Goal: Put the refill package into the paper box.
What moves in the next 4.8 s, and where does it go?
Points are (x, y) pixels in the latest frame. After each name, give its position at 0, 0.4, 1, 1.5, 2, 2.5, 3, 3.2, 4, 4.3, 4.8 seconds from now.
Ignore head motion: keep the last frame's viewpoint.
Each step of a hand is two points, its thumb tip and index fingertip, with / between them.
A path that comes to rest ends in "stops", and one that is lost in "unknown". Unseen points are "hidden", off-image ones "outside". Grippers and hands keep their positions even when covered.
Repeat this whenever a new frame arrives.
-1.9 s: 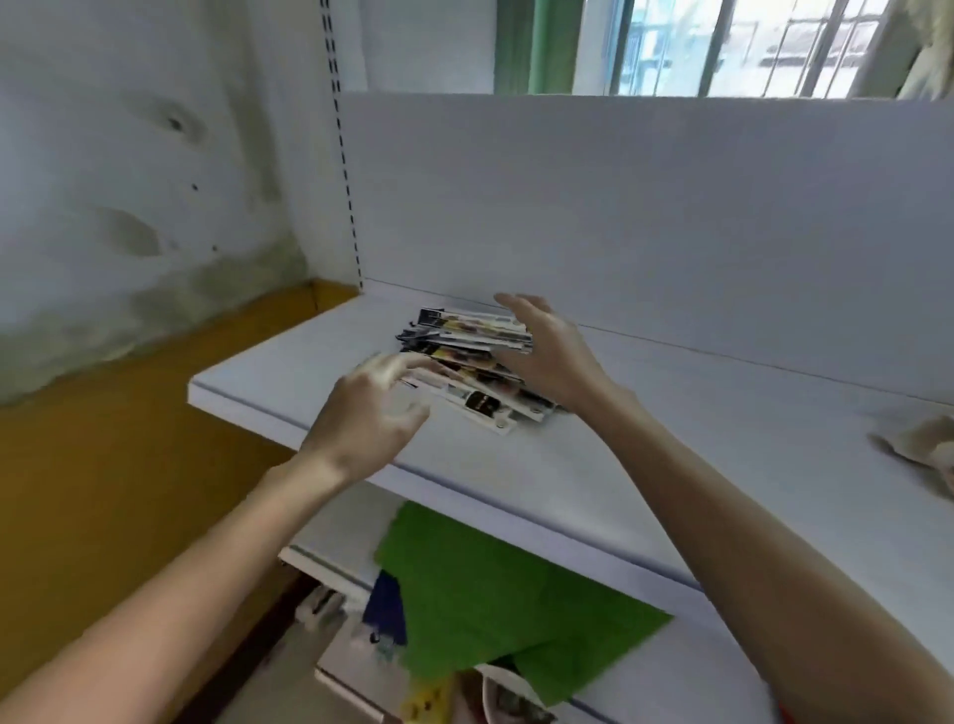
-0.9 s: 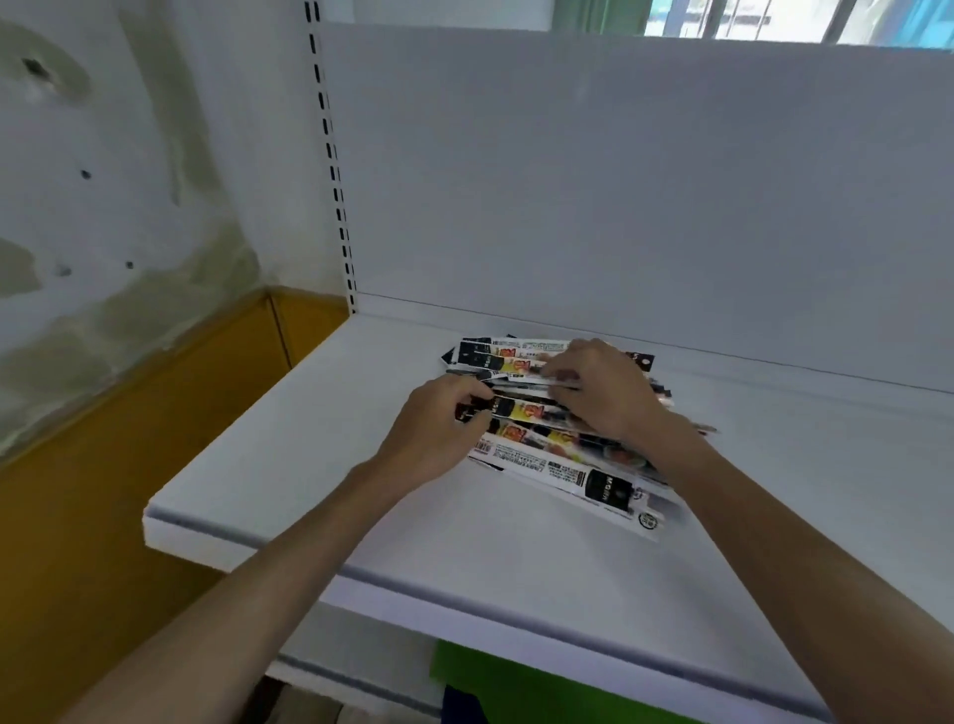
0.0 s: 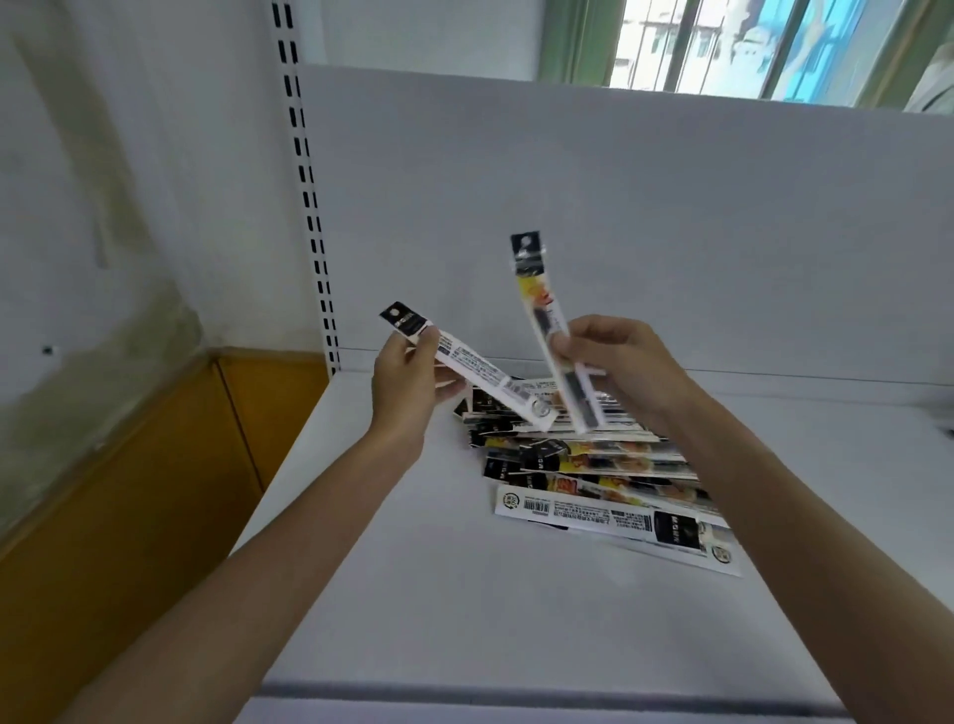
bunch of pen refill packages: (514, 354) (475, 410) (563, 383) (904, 505) hidden outside outside outside outside outside outside
left hand: (432, 328)/(442, 345) (480, 350)/(487, 373) (538, 359)/(562, 367) (913, 483)/(937, 527) outside outside outside outside outside outside outside
right hand: (553, 344)/(555, 349) (470, 404)/(509, 417) (570, 313)/(583, 346) (928, 421)/(843, 435) outside outside outside outside outside outside outside

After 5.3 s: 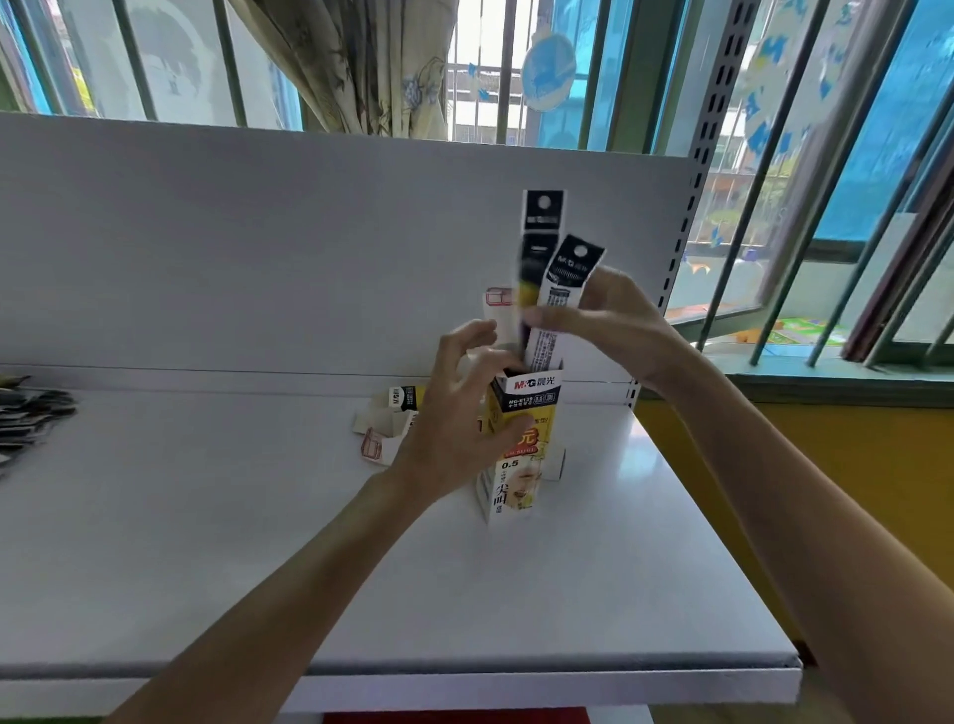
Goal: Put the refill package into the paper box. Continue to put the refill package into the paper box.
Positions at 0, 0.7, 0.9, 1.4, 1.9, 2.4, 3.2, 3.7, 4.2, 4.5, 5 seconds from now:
yellow and white paper box: (520, 442) (517, 439) (514, 438) (514, 420) (483, 482) (506, 482) stops
bunch of pen refill packages: (543, 321) (528, 354) hidden hidden hidden hidden hidden hidden hidden hidden hidden
left hand: (533, 412)/(521, 357) (534, 409)/(497, 318) (530, 402)/(505, 335) (516, 383)/(460, 350) (414, 494)/(383, 463) outside outside outside outside outside outside
right hand: (525, 318)/(523, 293) (518, 303)/(509, 309) (511, 347)/(498, 349) (494, 348)/(506, 286) (472, 498)/(442, 432) outside outside outside outside outside outside

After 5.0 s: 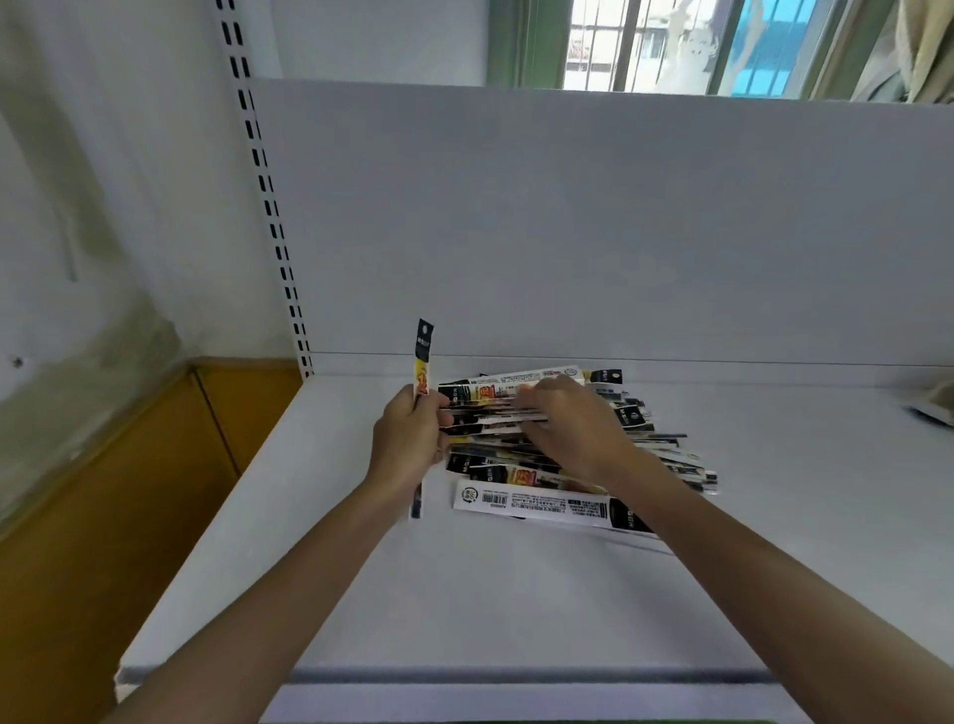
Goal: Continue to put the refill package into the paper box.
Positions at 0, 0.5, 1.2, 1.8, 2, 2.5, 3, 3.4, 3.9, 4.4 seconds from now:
bunch of pen refill packages: (420, 418) (417, 422) (409, 409) (476, 374) (541, 352) (910, 402) outside outside outside outside
left hand: (432, 395)/(450, 400) (432, 397)/(450, 399) (424, 380)/(439, 392) (505, 376)/(483, 360) (556, 372)/(561, 357) (944, 392)/(948, 412) outside outside outside outside
right hand: (523, 413)/(510, 403) (505, 404)/(499, 403) (486, 391)/(475, 378) (479, 333)/(482, 341) (567, 325)/(546, 345) outside outside outside outside outside

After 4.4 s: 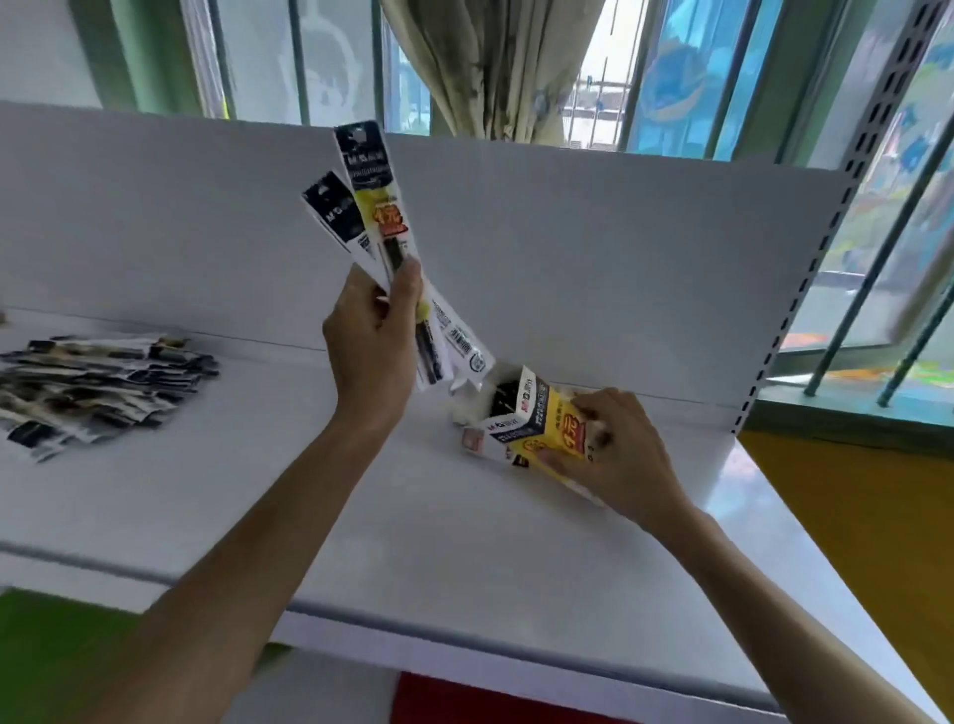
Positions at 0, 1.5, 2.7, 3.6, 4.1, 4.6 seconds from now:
yellow and white paper box: (555, 430) (560, 432) (576, 439) (601, 424) (581, 490) hidden
bunch of pen refill packages: (400, 269) (524, 270) (592, 341) hidden hidden hidden
left hand: (407, 257)/(407, 281) (545, 250)/(498, 241) (595, 333)/(568, 318) (545, 303)/(534, 317) (367, 449)/(353, 436) outside
right hand: (535, 453)/(566, 402) (559, 442)/(589, 413) (573, 440)/(608, 420) (593, 434)/(615, 389) (472, 462)/(484, 403) outside

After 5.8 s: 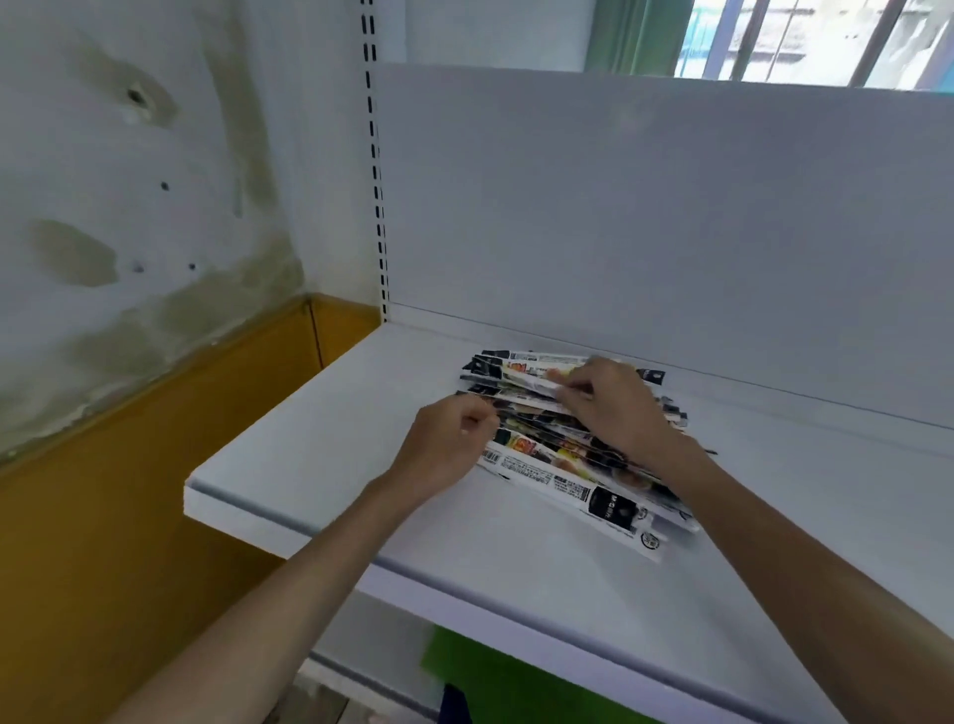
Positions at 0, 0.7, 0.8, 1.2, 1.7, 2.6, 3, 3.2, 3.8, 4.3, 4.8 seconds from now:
bunch of pen refill packages: (555, 391) (437, 361) (443, 349) (418, 339) (441, 324) outside hidden outside outside outside outside
left hand: (492, 411)/(496, 406) (466, 345)/(467, 345) (485, 342)/(473, 339) (429, 338)/(446, 327) (448, 301)/(467, 303) outside unknown
right hand: (555, 386)/(553, 378) (528, 355)/(534, 369) (505, 318)/(503, 328) (529, 377)/(533, 360) (456, 303)/(448, 296) unknown

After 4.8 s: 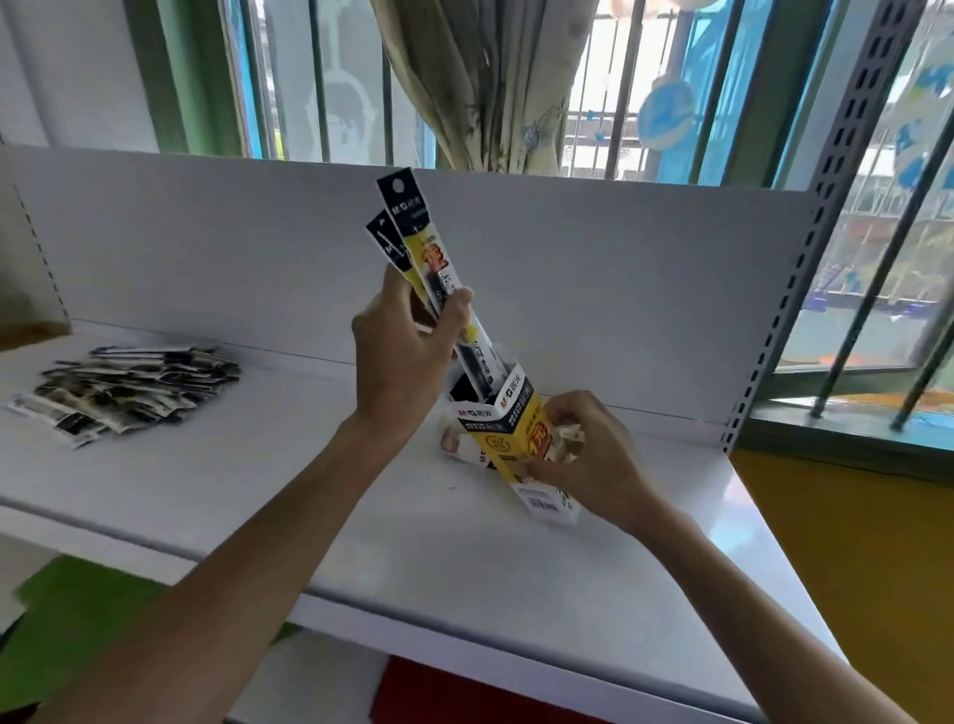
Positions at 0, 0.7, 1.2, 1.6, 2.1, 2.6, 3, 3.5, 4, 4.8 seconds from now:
yellow and white paper box: (520, 445) (509, 445) (503, 434) (509, 438) (531, 433) (535, 506) (490, 500) hidden hidden hidden
bunch of pen refill packages: (443, 293) (422, 327) (455, 333) (466, 368) hidden hidden hidden hidden hidden hidden
left hand: (465, 277)/(433, 259) (434, 300)/(407, 299) (483, 327)/(445, 345) (486, 332)/(478, 324) (483, 348)/(491, 346) (387, 461)/(390, 448) outside/(5, 442) outside outside (25, 326)/(48, 348)
right hand: (515, 465)/(543, 415) (492, 469)/(515, 414) (492, 450)/(517, 406) (503, 450)/(525, 408) (520, 441)/(537, 399) (497, 472)/(502, 429) (148, 400)/(161, 353) outside (44, 365)/(46, 353) (42, 344)/(46, 334)

